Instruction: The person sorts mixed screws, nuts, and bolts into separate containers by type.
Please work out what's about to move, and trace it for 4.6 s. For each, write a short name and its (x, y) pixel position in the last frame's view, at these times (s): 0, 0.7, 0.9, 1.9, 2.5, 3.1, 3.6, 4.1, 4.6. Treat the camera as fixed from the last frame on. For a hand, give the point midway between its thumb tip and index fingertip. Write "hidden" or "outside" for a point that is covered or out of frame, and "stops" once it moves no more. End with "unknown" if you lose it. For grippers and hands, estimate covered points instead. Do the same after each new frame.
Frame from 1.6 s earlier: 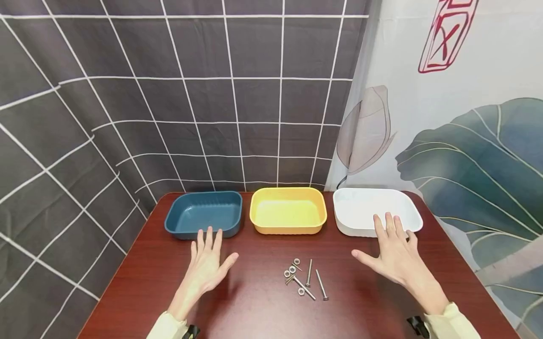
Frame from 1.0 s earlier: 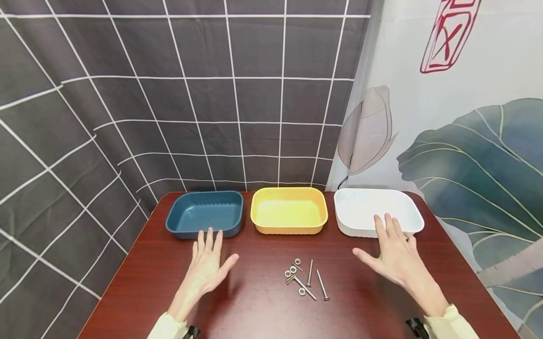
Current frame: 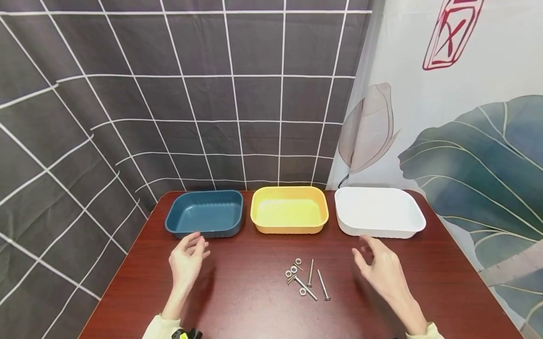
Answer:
left hand: (204, 237) (167, 234) (164, 233) (168, 228) stops
right hand: (363, 245) (360, 251) (359, 252) (348, 259) (338, 265) (331, 271) (327, 274) (325, 279) (325, 282)

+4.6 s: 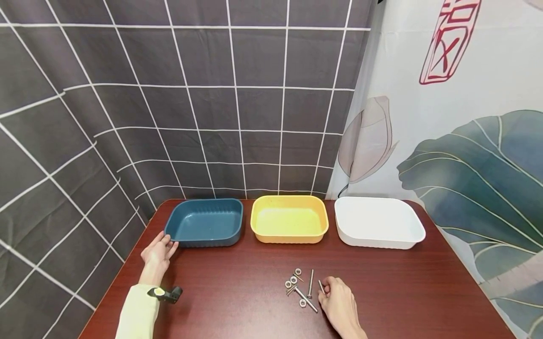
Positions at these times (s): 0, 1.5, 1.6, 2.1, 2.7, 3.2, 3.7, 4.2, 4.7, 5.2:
long silver bolt: (324, 291) (295, 247) (293, 246) (274, 240) (249, 230) (231, 223) (222, 220) (218, 222) (217, 224) (219, 227)
right hand: (325, 291) (298, 249) (295, 247) (277, 241) (251, 233) (233, 225) (224, 222) stops

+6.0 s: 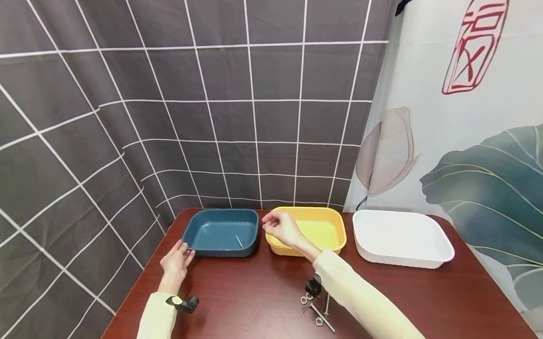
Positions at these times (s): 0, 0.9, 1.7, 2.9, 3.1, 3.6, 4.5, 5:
right hand: (267, 226) (315, 252) (325, 288) (324, 309) (324, 309) (323, 314) (320, 317) (322, 319)

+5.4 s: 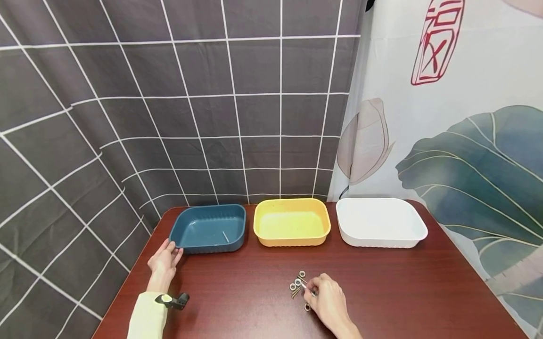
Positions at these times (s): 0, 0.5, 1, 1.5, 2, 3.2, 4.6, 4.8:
long silver bolt: (311, 292) (303, 267) (287, 248) (258, 232) (231, 223) (220, 239) stops
right hand: (311, 295) (306, 268) (289, 250) (258, 233) (233, 224) (225, 227) (268, 238) (278, 240)

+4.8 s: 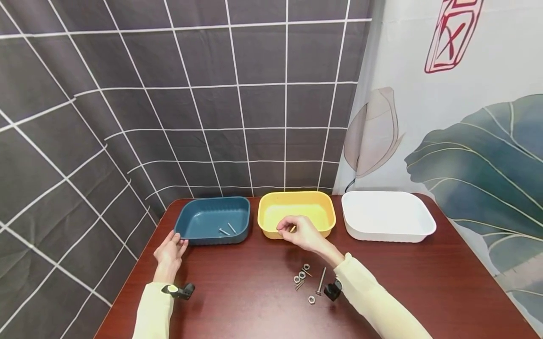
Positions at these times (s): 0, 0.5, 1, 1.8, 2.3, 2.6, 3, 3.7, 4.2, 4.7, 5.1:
long silver bolt: (322, 281) (322, 281) (322, 281) (322, 281) (322, 281) (321, 282) (319, 280) (289, 247) (263, 234) (238, 225) (228, 222)
right hand: (282, 234) (309, 246) (319, 258) (324, 278) (325, 281) (327, 285) (325, 283) (296, 251) (270, 237) (246, 228) (235, 225)

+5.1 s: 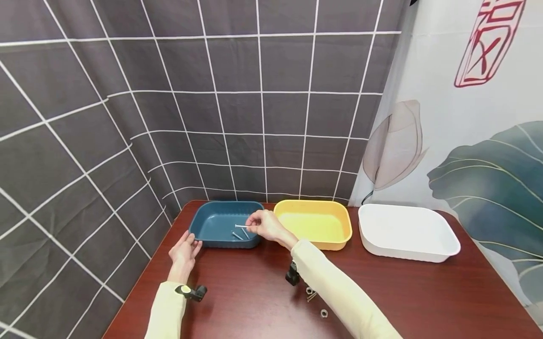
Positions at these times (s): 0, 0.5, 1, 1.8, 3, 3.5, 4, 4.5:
left hand: (193, 234) (194, 234) (194, 234) (193, 234) (192, 240) (240, 242) (265, 240) (277, 236)
right hand: (250, 230) (243, 229) (243, 231) (267, 213) (341, 236) (345, 252) (342, 265) (337, 272)

